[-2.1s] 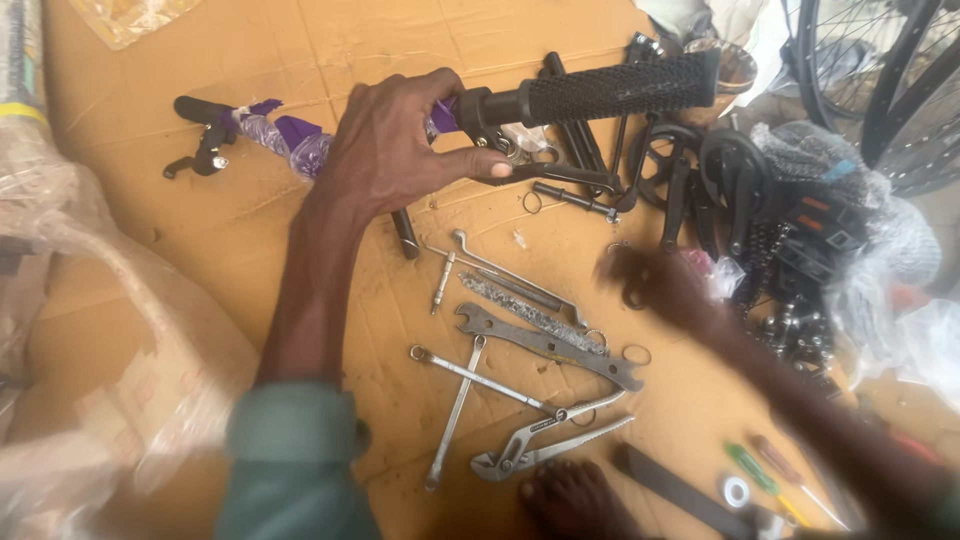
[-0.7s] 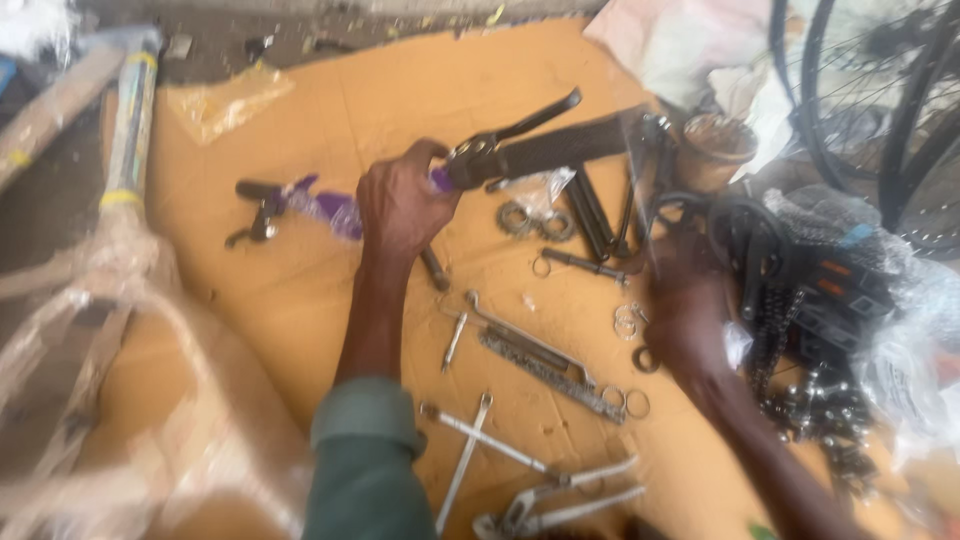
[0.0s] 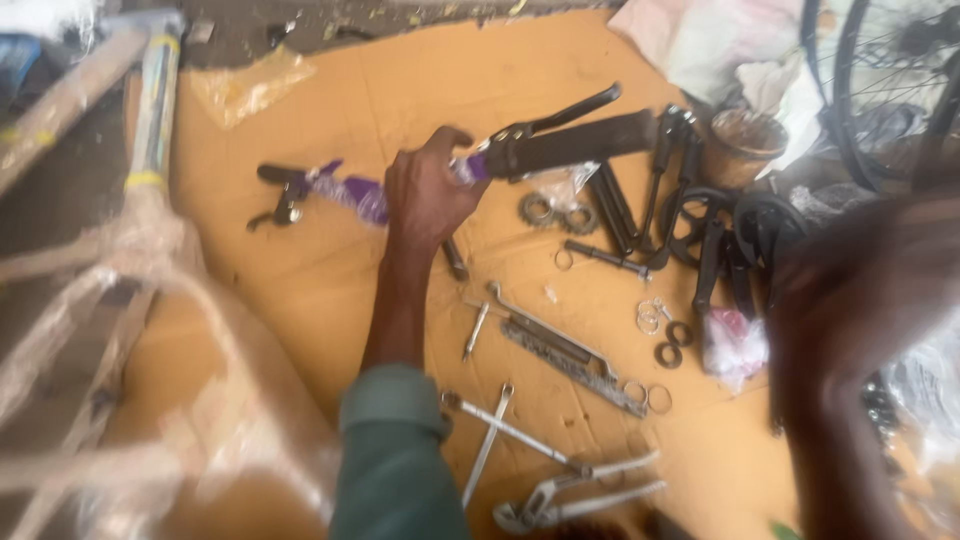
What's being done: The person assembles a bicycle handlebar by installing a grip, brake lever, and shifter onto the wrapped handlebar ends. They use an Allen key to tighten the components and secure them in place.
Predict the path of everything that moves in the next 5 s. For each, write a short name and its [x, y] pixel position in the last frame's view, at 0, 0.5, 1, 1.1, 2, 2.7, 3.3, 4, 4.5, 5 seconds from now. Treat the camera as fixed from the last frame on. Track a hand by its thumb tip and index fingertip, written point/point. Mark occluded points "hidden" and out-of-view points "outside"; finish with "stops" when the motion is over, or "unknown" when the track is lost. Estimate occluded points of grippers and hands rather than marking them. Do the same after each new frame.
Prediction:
purple wrapped handlebar with black grips and brake levers: [408, 187] [405, 191] [407, 189] [408, 187] [415, 120] [470, 208] [474, 189] [462, 188] [471, 192] [483, 187]
flat grey double-ended wrench: hidden hidden hidden [629, 163] [599, 384] stops
left hand: [489, 174]/[463, 139] [491, 183]/[461, 146] [492, 174]/[463, 139] [488, 170]/[461, 137] outside [285, 156]/[299, 167] [269, 199]/[314, 181] [291, 208]/[294, 200] [260, 191]/[292, 181] [322, 173]/[327, 170]
right hand: [800, 236]/[826, 182] [812, 234]/[821, 199] [711, 261]/[719, 228] [628, 281]/[632, 266] [590, 373]/[655, 307] [631, 301]/[636, 262] [671, 211]/[674, 187] [613, 162]/[603, 122] [610, 180]/[610, 145] [600, 169]/[605, 148]

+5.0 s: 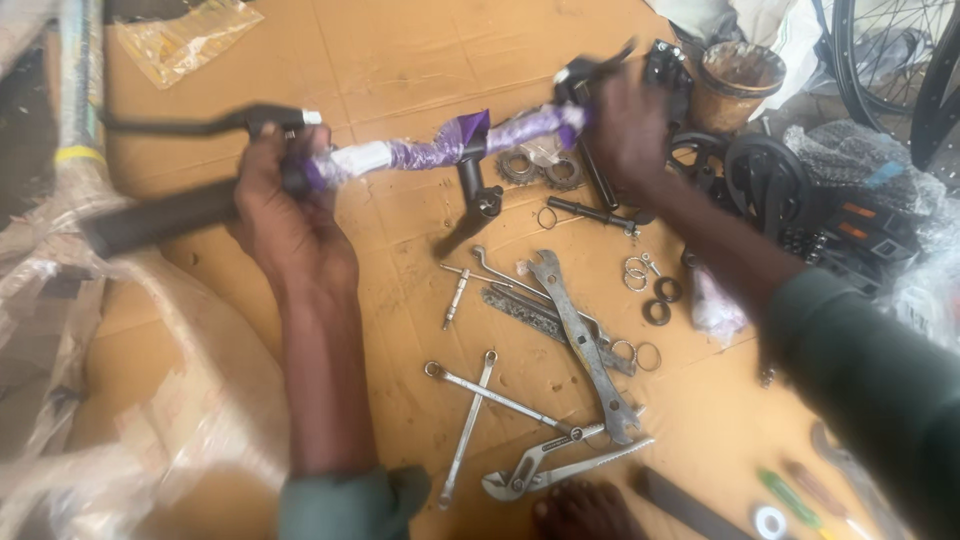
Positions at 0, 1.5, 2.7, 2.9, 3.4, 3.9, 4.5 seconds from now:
purple wrapped handlebar with black grips and brake levers: [458, 144] [454, 158] [451, 160] [453, 159] [444, 163] stops
small silver T-handle hex wrench: [456, 294] [491, 300] [369, 89] [374, 103] [380, 111] [391, 99] [397, 100]
left hand: [272, 138]/[279, 134] [117, 245]/[316, 160] [115, 256]/[289, 147] [119, 250]/[302, 140] [143, 247]/[322, 140] stops
right hand: [584, 117]/[589, 94] [494, 307]/[487, 290] [385, 77]/[371, 61] [399, 98]/[362, 100] [444, 135]/[384, 72] [391, 48]/outside [469, 107]/[396, 57]

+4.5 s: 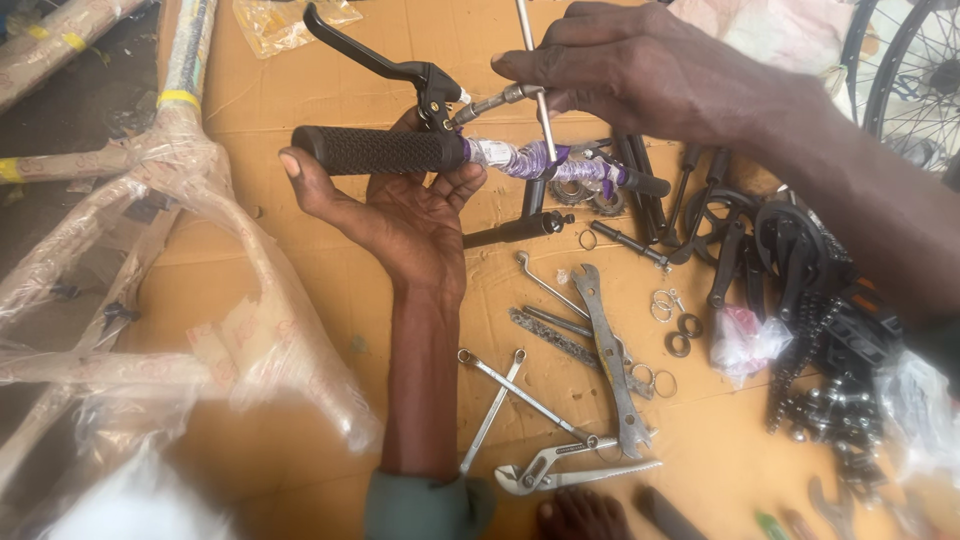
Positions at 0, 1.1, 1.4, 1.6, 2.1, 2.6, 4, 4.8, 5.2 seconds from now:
purple wrapped handlebar with black grips and brake levers: [534, 159] [537, 161] [535, 160] [534, 163] [535, 160] [536, 159] [513, 163] [510, 210] [498, 244]
small silver T-handle hex wrench: [504, 98] [506, 93] [489, 103] [504, 89] [496, 101] [494, 100] hidden [508, 92] [478, 136]
left hand: [276, 172]/[425, 122] [284, 172]/[430, 119] [286, 186]/[418, 128] [287, 184]/[421, 123] [276, 177]/[422, 124] [263, 175]/[405, 121] [276, 288]/[349, 188] [456, 246]/[441, 228] [421, 99]/[428, 100]
right hand: [559, 117]/[508, 63] [568, 112]/[531, 67] [505, 65]/[553, 102] [525, 28]/[532, 106] [588, 95]/[525, 78] [494, 53]/[538, 109] [624, 112]/[611, 128] [476, 109]/[487, 85] [451, 159]/[463, 115]

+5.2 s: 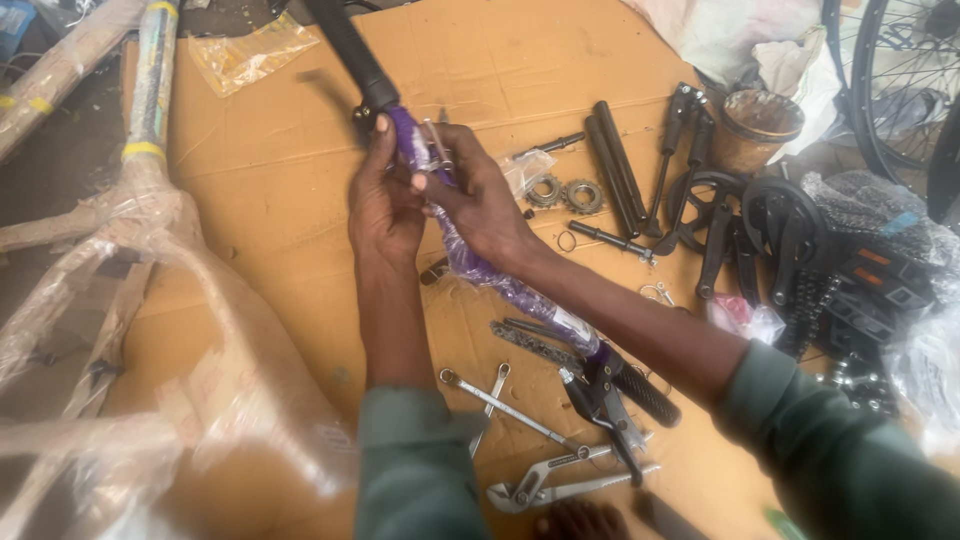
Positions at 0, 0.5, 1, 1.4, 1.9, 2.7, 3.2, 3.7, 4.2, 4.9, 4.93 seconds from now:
purple wrapped handlebar with black grips and brake levers: [473, 258] [470, 273] [496, 281] [505, 286] [508, 284] [510, 288] [510, 288] [504, 291] stops
small silver T-handle hex wrench: [437, 153] [436, 170] [556, 130] [443, 107] [459, 113] [445, 126] [452, 110] [440, 117] [444, 125] [440, 132] [440, 132]
left hand: [376, 122]/[387, 120] [381, 119]/[317, 90] [402, 149]/[355, 127] [398, 161]/[381, 135] [404, 151]/[405, 132] [405, 147]/[395, 129] [403, 145]/[393, 131] [403, 148]/[394, 129] [401, 148]/[409, 139] [396, 158]/[398, 139] [396, 159]/[396, 140]
right hand: [411, 179]/[419, 133] [429, 198]/[424, 165] [558, 138]/[550, 124] [461, 113]/[454, 86] [470, 110]/[423, 95] [503, 140]/[447, 83] [454, 61]/[469, 63] [459, 119]/[515, 93] [455, 119]/[473, 96] [502, 153]/[454, 88] [504, 150]/[462, 82]

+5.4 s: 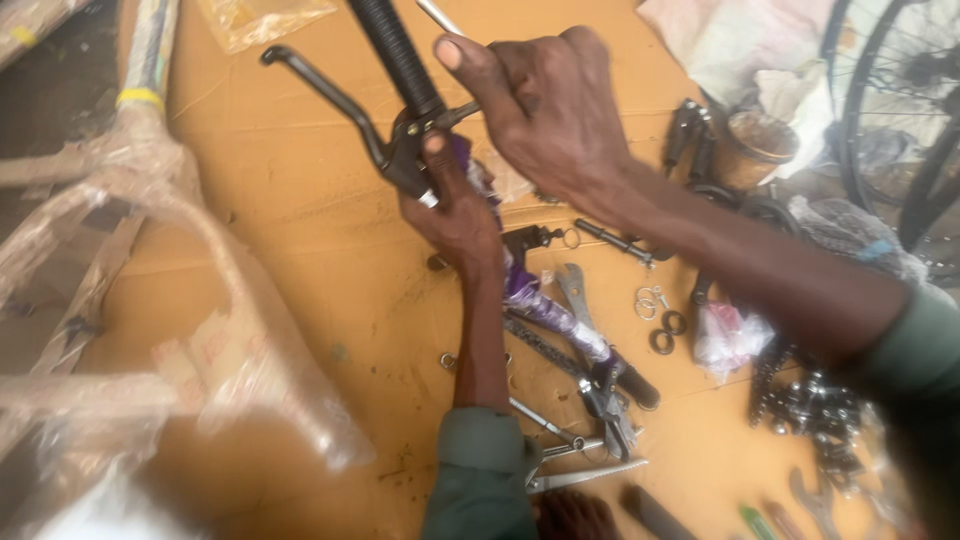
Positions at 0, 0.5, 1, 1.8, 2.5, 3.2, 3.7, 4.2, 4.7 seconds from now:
purple wrapped handlebar with black grips and brake levers: [518, 285] [509, 282] [469, 257] [384, 179] [397, 177] [410, 174] [412, 172] stops
flat grey double-ended wrench: [594, 354] [594, 354] [594, 354] [594, 354] [606, 326] [621, 329] stops
small silver T-handle hex wrench: [468, 110] [477, 80] [650, 287] [629, 272] stops
silver offset ring spanner: hidden hidden hidden [549, 304] [549, 304] [563, 270] [623, 76] [699, 67] [503, 148]
left hand: [431, 130]/[419, 114] [417, 134]/[426, 135] [346, 112]/[388, 131] [429, 178]/[408, 149] [437, 178]/[429, 168] [431, 182]/[433, 182] [432, 179]/[433, 178] [430, 172]/[433, 173] [442, 170]/[440, 165]
right hand: [460, 58]/[520, 124] [444, 52]/[452, 32] [619, 269]/[630, 255] [487, 392]/[479, 347] [603, 351]/[597, 330] [631, 313]/[620, 307] [660, 143]/[648, 141] [705, 121]/[681, 117] [547, 189]/[543, 177]

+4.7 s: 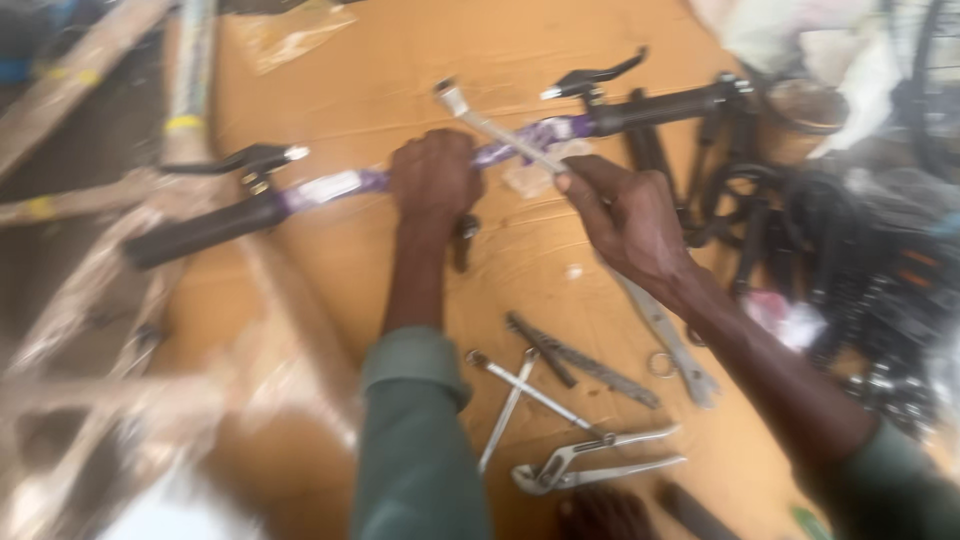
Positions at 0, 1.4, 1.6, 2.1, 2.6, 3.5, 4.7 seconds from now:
purple wrapped handlebar with black grips and brake levers: [435, 166] [436, 171] [431, 175] [417, 189] [406, 214] [409, 211] [425, 222]
small silver T-handle hex wrench: [659, 262] [659, 262] [659, 262] [654, 260] [683, 258] [576, 191] [580, 200]
silver offset ring spanner: [518, 144] [554, 315] [507, 353] [516, 349] stops
left hand: [463, 169]/[462, 164] [458, 175]/[458, 172] [453, 172]/[457, 166] [446, 182]/[447, 179] [428, 212]/[424, 211] [433, 208]/[429, 209] [438, 215]/[436, 220]
right hand: [565, 182]/[562, 170] [572, 366]/[565, 364] [553, 385]/[549, 374] [653, 273]/[650, 263] [637, 297]/[635, 287] [608, 404]/[607, 393] [577, 515]/[578, 499]

